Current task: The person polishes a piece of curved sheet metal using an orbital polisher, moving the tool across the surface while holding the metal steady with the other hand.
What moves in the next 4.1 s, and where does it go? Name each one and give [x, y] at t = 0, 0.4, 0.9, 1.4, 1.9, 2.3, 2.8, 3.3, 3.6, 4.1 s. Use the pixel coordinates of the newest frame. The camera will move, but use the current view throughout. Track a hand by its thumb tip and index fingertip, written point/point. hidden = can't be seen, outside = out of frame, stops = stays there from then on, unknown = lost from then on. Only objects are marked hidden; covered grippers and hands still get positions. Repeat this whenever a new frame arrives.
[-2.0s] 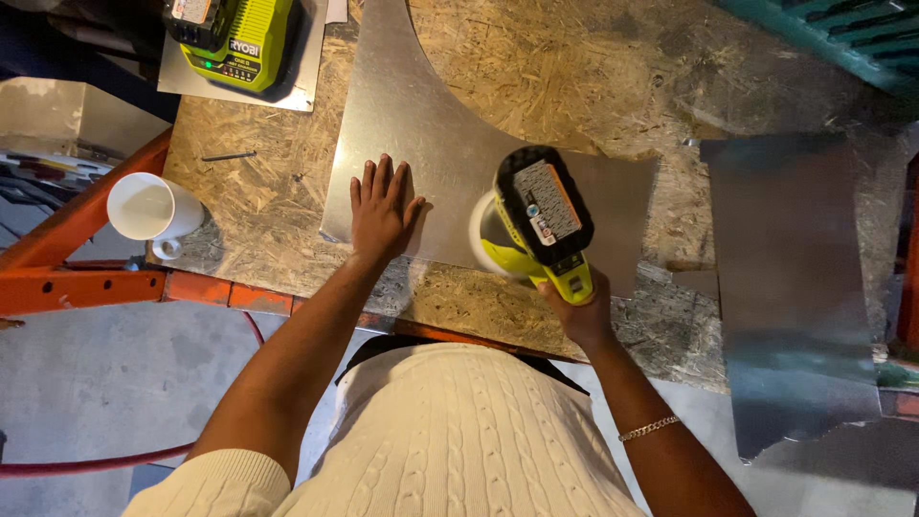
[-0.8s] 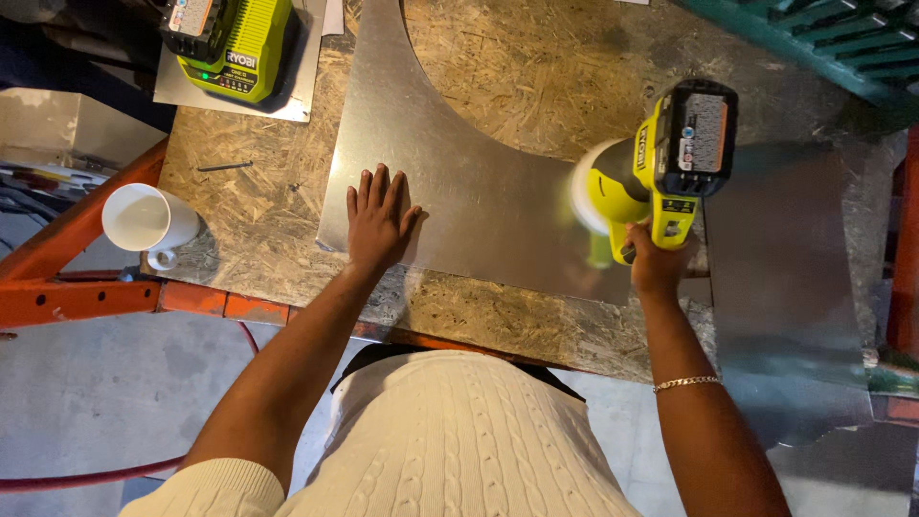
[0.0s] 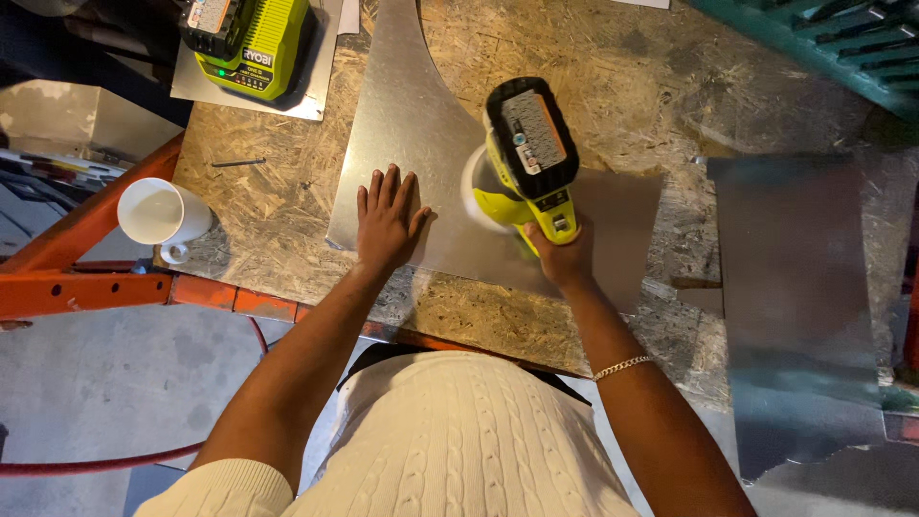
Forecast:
yellow-green cordless orbital polisher: [521, 165] [527, 180] [632, 179] [689, 174] [606, 177] [527, 174] [514, 209] [614, 215] [677, 191] [675, 237]
right hand: [526, 225]/[537, 215] [536, 239]/[548, 223] [611, 231]/[625, 234] [654, 219]/[667, 225] [584, 230]/[603, 229] [521, 236]/[534, 223] [524, 263]/[532, 248] [604, 270]/[622, 266] [648, 244]/[663, 249] [651, 300]/[664, 301]

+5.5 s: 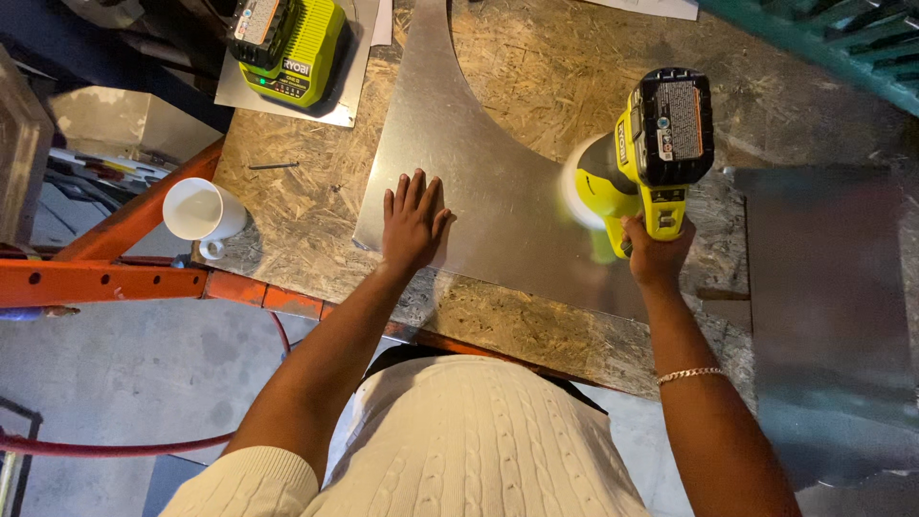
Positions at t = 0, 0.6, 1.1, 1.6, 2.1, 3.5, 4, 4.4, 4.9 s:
yellow-green cordless orbital polisher: [642, 164] [628, 257] [593, 252] [596, 194] [640, 161] [560, 258] [569, 190] [559, 145] [607, 165]
right hand: [622, 218]/[636, 225] [620, 315]/[631, 309] [591, 309]/[607, 293] [591, 254]/[602, 249] [615, 221]/[632, 219] [563, 312]/[573, 303] [564, 248]/[572, 246] [558, 202]/[567, 203] [593, 223]/[603, 223]

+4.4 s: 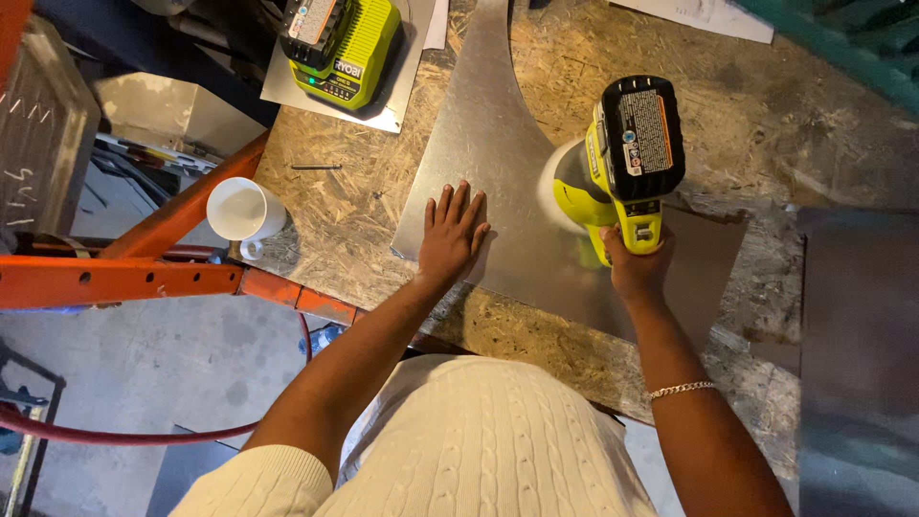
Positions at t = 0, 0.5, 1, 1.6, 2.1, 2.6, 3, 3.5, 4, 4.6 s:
yellow-green cordless orbital polisher: [615, 171] [662, 194] [685, 253] [583, 272] [552, 242] [586, 158] [600, 169] [575, 209] [552, 131] [511, 53]
left hand: [488, 226]/[483, 193] [489, 226]/[483, 194] [488, 227]/[482, 194] [486, 226]/[480, 194] [458, 214]/[454, 184] [468, 222]/[467, 200] [464, 246]/[471, 208] [465, 240]/[452, 196] [464, 235]/[452, 204] [464, 231]/[455, 203]
right hand: [607, 229]/[617, 232] [640, 252]/[652, 254] [658, 313]/[674, 312] [579, 330]/[596, 320] [552, 299]/[571, 288] [568, 223]/[577, 225] [573, 231]/[582, 235] [551, 271]/[567, 264] [533, 198]/[548, 192] [501, 113]/[517, 104]

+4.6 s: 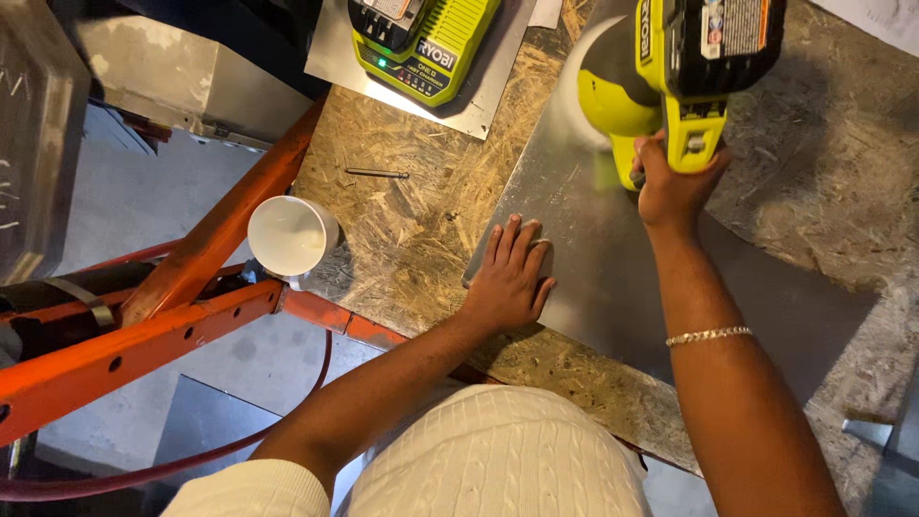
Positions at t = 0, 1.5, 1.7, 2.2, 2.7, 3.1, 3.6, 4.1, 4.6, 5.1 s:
yellow-green cordless orbital polisher: [672, 72] [674, 185] [656, 146] [645, 26] outside [654, 19] [675, 145] [717, 285] [766, 279] [721, 232]
right hand: [635, 146]/[663, 142] [641, 257]/[656, 263] [628, 225]/[643, 230] [625, 118]/[634, 129] [625, 31]/[672, 18] [630, 108]/[651, 105] [646, 221]/[659, 225] [680, 340]/[698, 345] [720, 335]/[736, 341] [690, 297]/[710, 300]

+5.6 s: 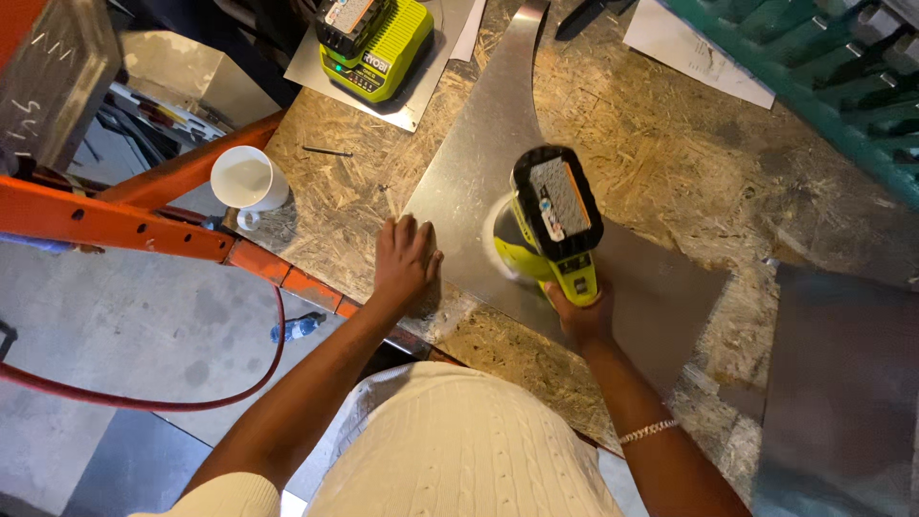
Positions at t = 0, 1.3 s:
yellow-green cordless orbital polisher: [546, 227] [488, 138]
left hand: [442, 256]/[428, 226] [408, 261]/[414, 240]
right hand: [544, 289]/[558, 270] [496, 203]/[515, 190]

